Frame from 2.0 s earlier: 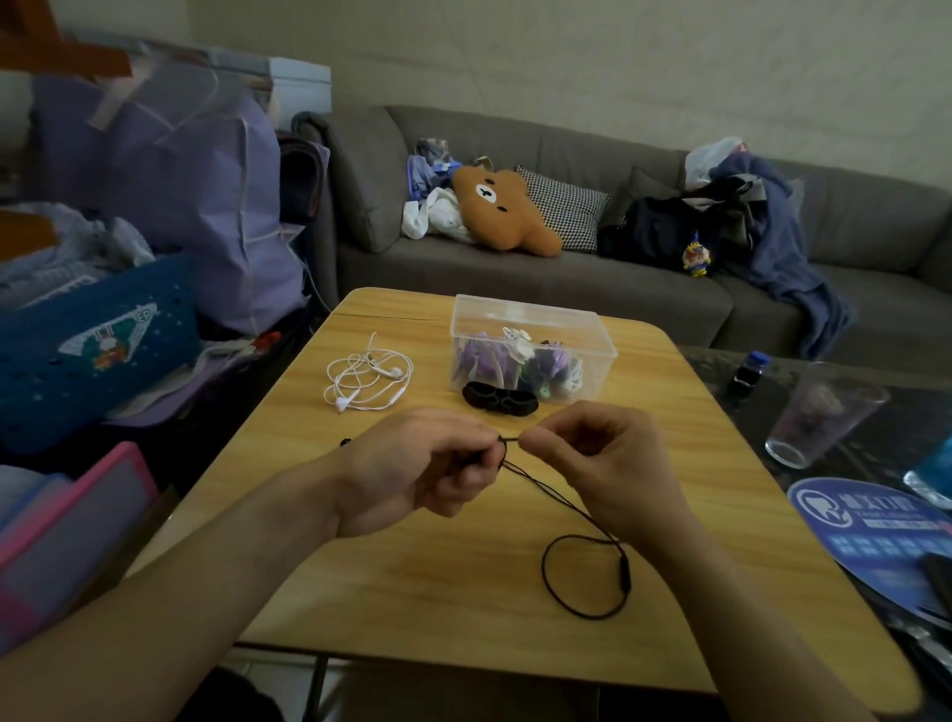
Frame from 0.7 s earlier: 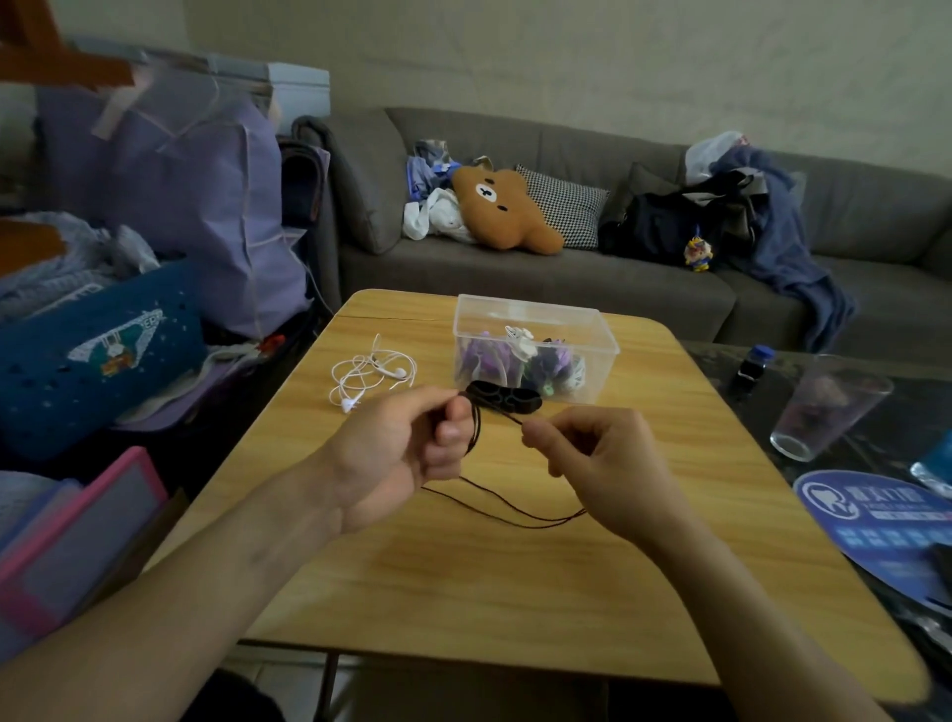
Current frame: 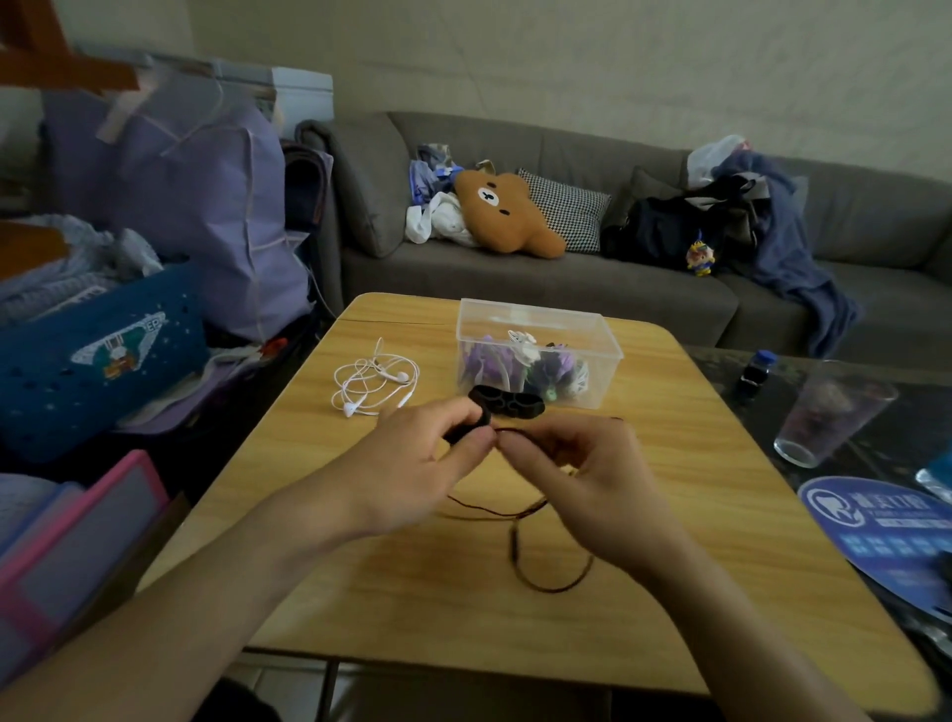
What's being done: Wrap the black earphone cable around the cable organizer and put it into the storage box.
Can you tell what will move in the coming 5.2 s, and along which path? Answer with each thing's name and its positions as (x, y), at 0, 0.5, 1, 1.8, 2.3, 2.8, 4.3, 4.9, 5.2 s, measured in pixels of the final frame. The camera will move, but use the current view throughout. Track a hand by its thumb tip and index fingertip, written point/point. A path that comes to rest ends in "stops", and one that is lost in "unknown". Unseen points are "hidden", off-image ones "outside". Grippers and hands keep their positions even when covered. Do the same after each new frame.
black earphone cable: (491, 435) (526, 464) (521, 451) (540, 449) (491, 404) (502, 422) (461, 385) (495, 439) (453, 410)
left hand: (499, 432)/(494, 446) (398, 357)/(387, 396) (389, 374)/(391, 405) (524, 450)/(497, 497) (546, 464)/(529, 386) (484, 412)/(463, 451) (414, 335)/(465, 359) (495, 392)/(471, 450) (422, 373)/(453, 394)
right hand: (503, 437)/(491, 445) (622, 409)/(617, 410) (684, 457)/(711, 410) (544, 402)/(543, 430) (486, 451)/(490, 478) (543, 429)/(555, 441) (506, 455)/(503, 493) (557, 417)/(562, 448) (500, 472)/(491, 483)

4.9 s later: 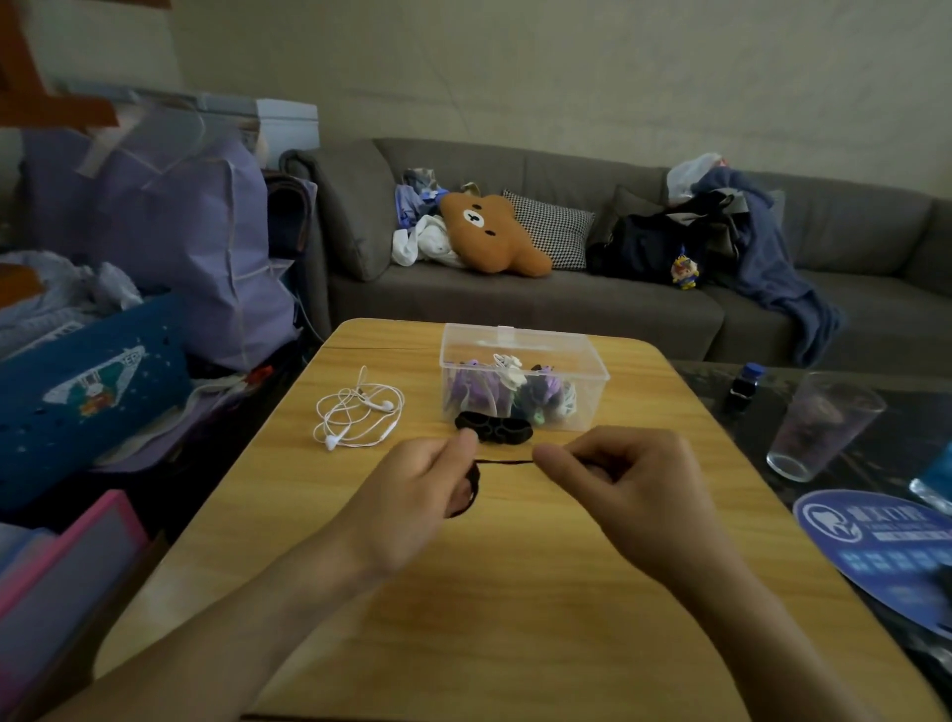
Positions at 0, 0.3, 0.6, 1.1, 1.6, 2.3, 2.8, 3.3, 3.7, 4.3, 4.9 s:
black earphone cable: (476, 473) (433, 442) (465, 438) (468, 509) (454, 470) (460, 480) (449, 469) (579, 424) (634, 438) (540, 432) (511, 461)
black cable organizer: (588, 457) (588, 457) (588, 457) (588, 457) (588, 457) (588, 457) (588, 457) (588, 457) (616, 450) (491, 476) (471, 462)
left hand: (475, 423)/(451, 486) (401, 404)/(432, 426) (473, 404)/(497, 406) (513, 492)/(490, 524) (500, 471)/(490, 486) (480, 421)/(475, 497) (441, 447)/(456, 480) (494, 393)/(507, 391) (597, 446)/(606, 412) (507, 461)/(526, 457) (496, 451)/(495, 444)
right hand: (538, 448)/(545, 480) (484, 506)/(475, 518) (469, 501)/(449, 479) (491, 502)/(481, 483) (492, 455)/(463, 442) (469, 471)/(459, 486) (454, 466)/(446, 465) (598, 418)/(587, 412) (651, 453)/(638, 441) (541, 420)/(512, 427) (515, 449)/(502, 463)

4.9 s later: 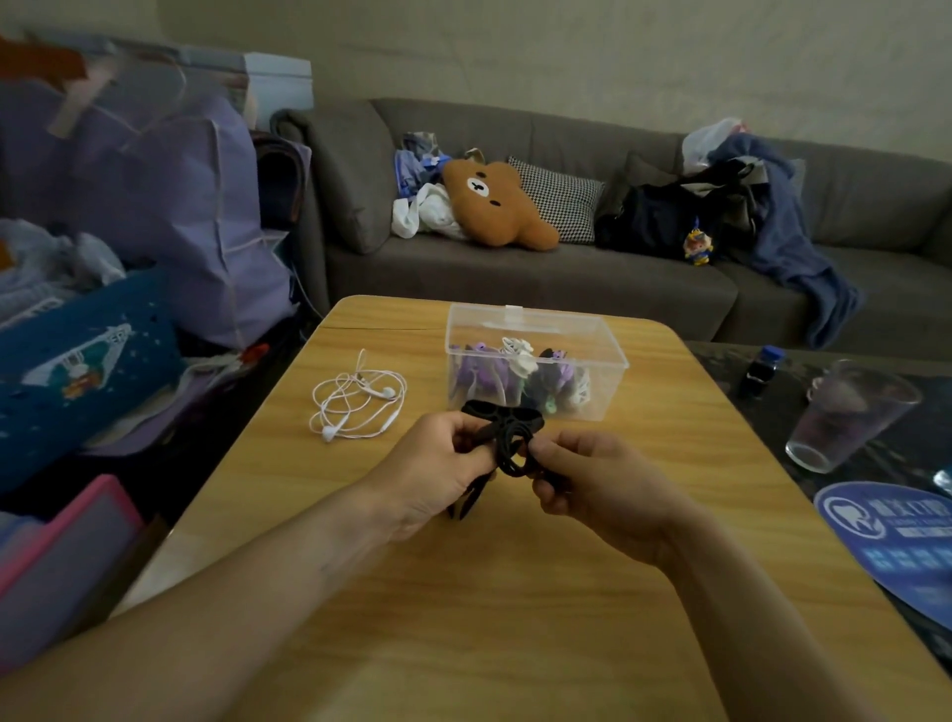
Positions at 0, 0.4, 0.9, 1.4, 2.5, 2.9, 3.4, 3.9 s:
black earphone cable: (524, 459) (532, 474) (541, 455) (549, 441) (538, 426) (542, 429) (572, 427) (543, 428)
black cable organizer: (482, 464) (504, 471) (526, 433) (529, 436) (514, 416) (517, 426) (537, 419) (544, 427)
left hand: (507, 449)/(506, 440) (530, 478)/(504, 443) (564, 436)/(547, 414) (531, 440)/(546, 413) (502, 413)/(516, 401) (517, 419)/(529, 416) (531, 416)/(534, 412) (536, 404)/(530, 429)
right hand: (529, 446)/(514, 461) (525, 465)/(511, 486) (525, 447)/(491, 442) (528, 423)/(537, 431) (510, 408)/(521, 413) (515, 408)/(523, 420) (549, 404)/(538, 409) (551, 398)/(545, 419)

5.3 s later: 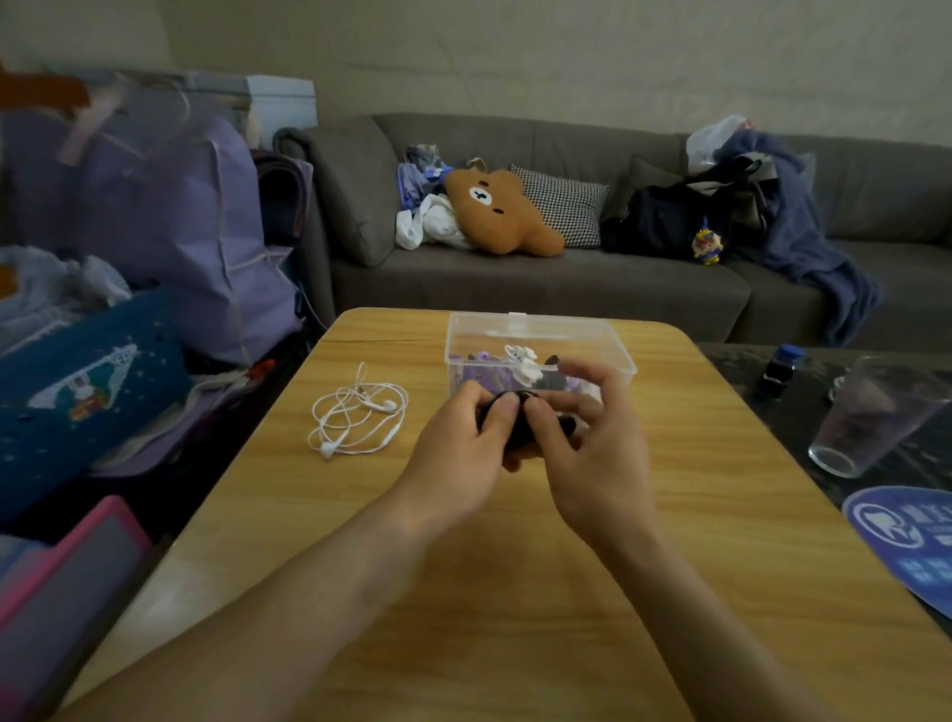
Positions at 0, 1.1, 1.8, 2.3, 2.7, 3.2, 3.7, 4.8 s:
black earphone cable: (528, 426) (529, 433) (512, 434) (502, 444) (521, 456) (512, 447) (536, 421) (489, 406)
black cable organizer: (515, 424) (521, 433) (499, 433) (496, 439) (512, 451) (505, 446) (509, 431) (481, 400)
left hand: (509, 390)/(511, 411) (526, 397)/(528, 424) (503, 392)/(518, 416) (508, 397)/(511, 431) (526, 417)/(526, 458) (510, 407)/(512, 434) (513, 400)/(510, 416) (463, 362)/(507, 380)
right hand: (531, 403)/(541, 377) (529, 434)/(536, 412) (517, 436)/(514, 416) (505, 436)/(507, 421) (534, 438)/(523, 458) (534, 432)/(519, 434) (527, 431)/(536, 414) (486, 444)/(491, 440)

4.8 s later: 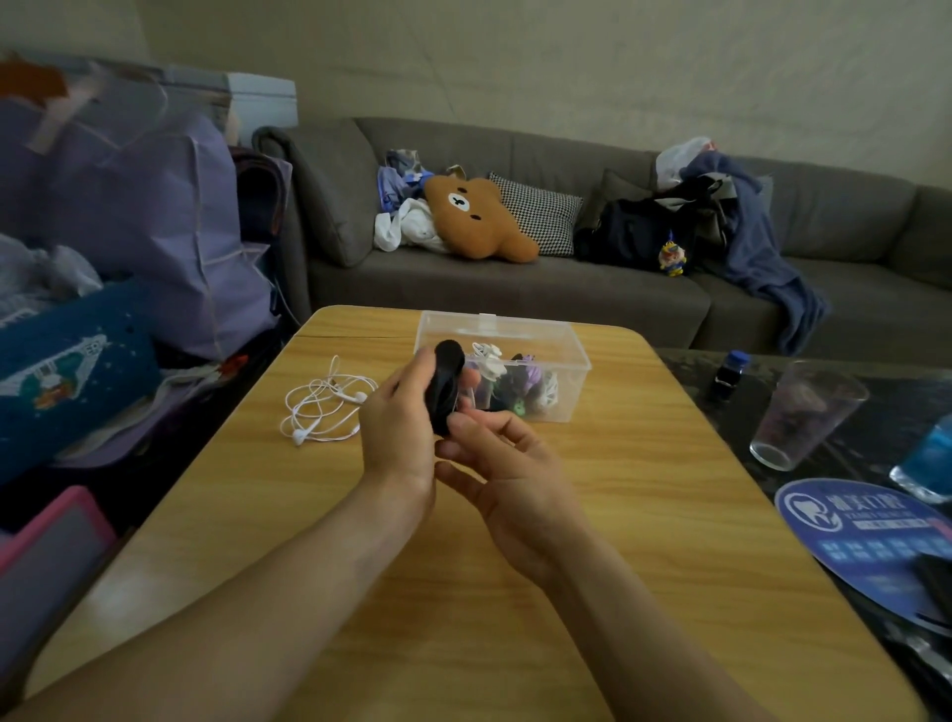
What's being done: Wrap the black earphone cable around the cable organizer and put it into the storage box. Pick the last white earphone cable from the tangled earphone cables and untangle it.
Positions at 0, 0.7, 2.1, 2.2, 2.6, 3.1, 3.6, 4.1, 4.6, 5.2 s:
black earphone cable: (451, 393) (479, 387) (468, 371) (472, 377) (535, 340) (536, 354) stops
black cable organizer: (443, 387) (467, 383) (459, 382) (465, 387) (542, 339) (537, 359) stops
white earphone cable: (326, 406) (326, 406) (326, 406) (326, 406) (326, 406) (334, 406) (378, 455) (460, 437) (440, 425) (501, 470)
left hand: (428, 352)/(468, 370) (425, 330)/(466, 356) (461, 365)/(459, 368) (455, 365)/(451, 373) (360, 401)/(352, 385) (334, 433)/(332, 438) (364, 485)/(366, 467) (384, 377)/(400, 386) (341, 359)/(359, 371) (361, 391)/(372, 341)
right hand: (447, 427)/(452, 423) (477, 422)/(455, 400) (479, 412)/(483, 411) (490, 413)/(493, 409) (560, 330)/(550, 325) (418, 368)/(410, 365) (396, 454)/(399, 475) (496, 373)/(457, 377) (570, 360)/(547, 341) (561, 341)/(505, 338)

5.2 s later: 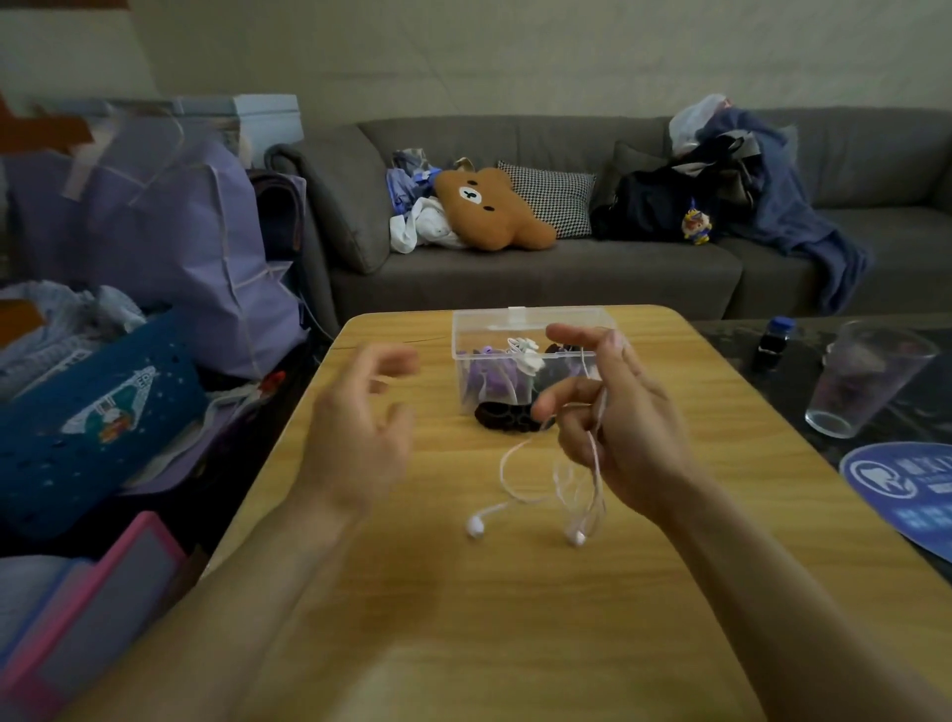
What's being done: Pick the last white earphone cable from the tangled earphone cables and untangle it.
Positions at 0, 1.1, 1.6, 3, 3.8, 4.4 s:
white earphone cable: (562, 469) (522, 455) (521, 459) (451, 490) (455, 463) (466, 414)
left hand: (410, 400)/(415, 350) (455, 387)/(483, 410) (483, 415)/(495, 425) (438, 424)/(425, 436) (415, 398)/(405, 421) (364, 359)/(370, 371)
right hand: (607, 330)/(547, 333) (578, 354)/(532, 400) (587, 350)/(536, 382) (504, 357)/(512, 393) (583, 345)/(556, 386) (591, 326)/(600, 357)

